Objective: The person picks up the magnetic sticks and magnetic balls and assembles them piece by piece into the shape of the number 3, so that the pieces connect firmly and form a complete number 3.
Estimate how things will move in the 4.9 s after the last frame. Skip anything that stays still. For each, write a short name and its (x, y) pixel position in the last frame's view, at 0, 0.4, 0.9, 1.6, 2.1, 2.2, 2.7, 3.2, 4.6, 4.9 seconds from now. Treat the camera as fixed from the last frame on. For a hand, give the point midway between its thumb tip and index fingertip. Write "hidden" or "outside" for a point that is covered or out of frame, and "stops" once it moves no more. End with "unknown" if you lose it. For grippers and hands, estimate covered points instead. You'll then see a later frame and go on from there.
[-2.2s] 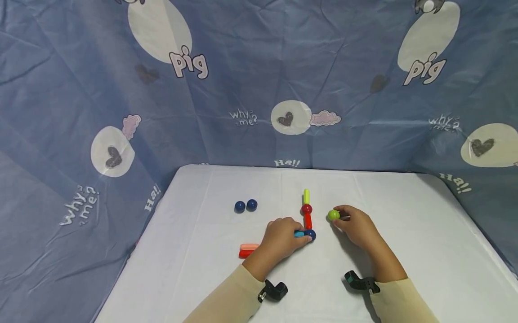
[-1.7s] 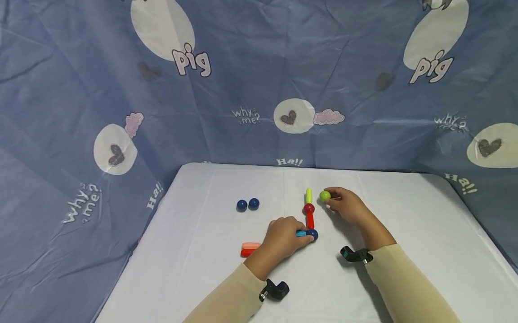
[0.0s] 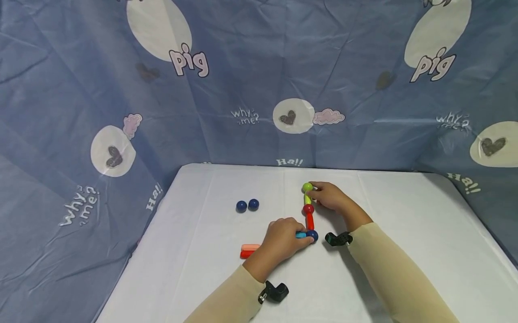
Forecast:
peach magnetic stick: (251, 247) (251, 247) (251, 247) (251, 247) (251, 247) (251, 247) (251, 247) (250, 249) (280, 196) (288, 192)
left hand: (305, 237) (305, 237) (305, 237) (302, 230) (270, 233) (260, 235) (245, 246) (242, 246) (272, 198) (281, 192)

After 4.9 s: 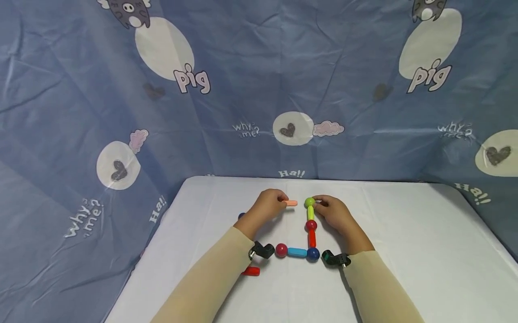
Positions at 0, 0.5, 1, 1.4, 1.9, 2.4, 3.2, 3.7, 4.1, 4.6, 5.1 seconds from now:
dark blue magnetic ball: (241, 215) (241, 215) (241, 215) (241, 215) (241, 215) (241, 215) (241, 215) (240, 220) (239, 213) (257, 199) (265, 197)
left hand: (282, 203) (291, 204) (287, 198) (287, 199) (284, 199) (244, 201) (240, 216) (239, 220) (238, 210) (255, 197) (264, 195)

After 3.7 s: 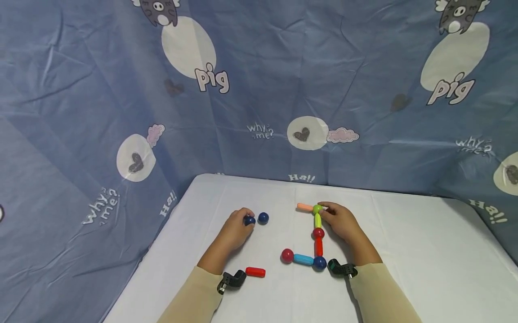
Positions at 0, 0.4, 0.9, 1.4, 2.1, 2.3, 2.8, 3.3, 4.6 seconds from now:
dark blue magnetic ball: (250, 221) (249, 213) (268, 201) (276, 199) (288, 204) (289, 205) stops
left hand: (248, 220) (248, 211) (265, 198) (274, 197) (285, 203) stops
right hand: (314, 208) (314, 208) (314, 208) (314, 208) (314, 208) (314, 208) (314, 208) (314, 208) (313, 232)

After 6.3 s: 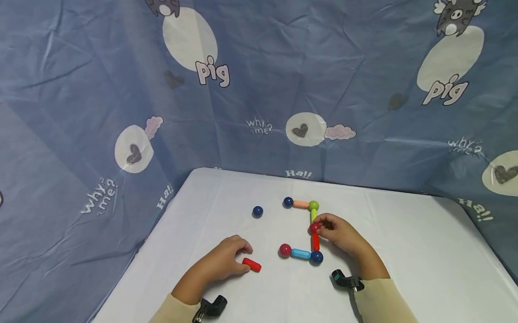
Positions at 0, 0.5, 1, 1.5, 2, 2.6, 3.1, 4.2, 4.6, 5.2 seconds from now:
red magnetic stick: (252, 265) (254, 258) (256, 250) (268, 240) (285, 232) (294, 226) (297, 225) stops
left hand: (245, 260) (245, 260) (248, 253) (259, 244) (275, 235) (284, 230) (288, 228) (290, 224) (272, 213) (256, 209)

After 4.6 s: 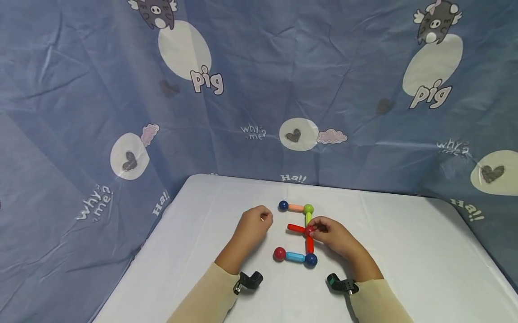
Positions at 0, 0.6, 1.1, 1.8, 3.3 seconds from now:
dark blue magnetic ball: (253, 216) (253, 216) (253, 216) (255, 220) (282, 226)
left hand: (267, 217) (251, 213) (252, 215) (253, 218) (282, 226)

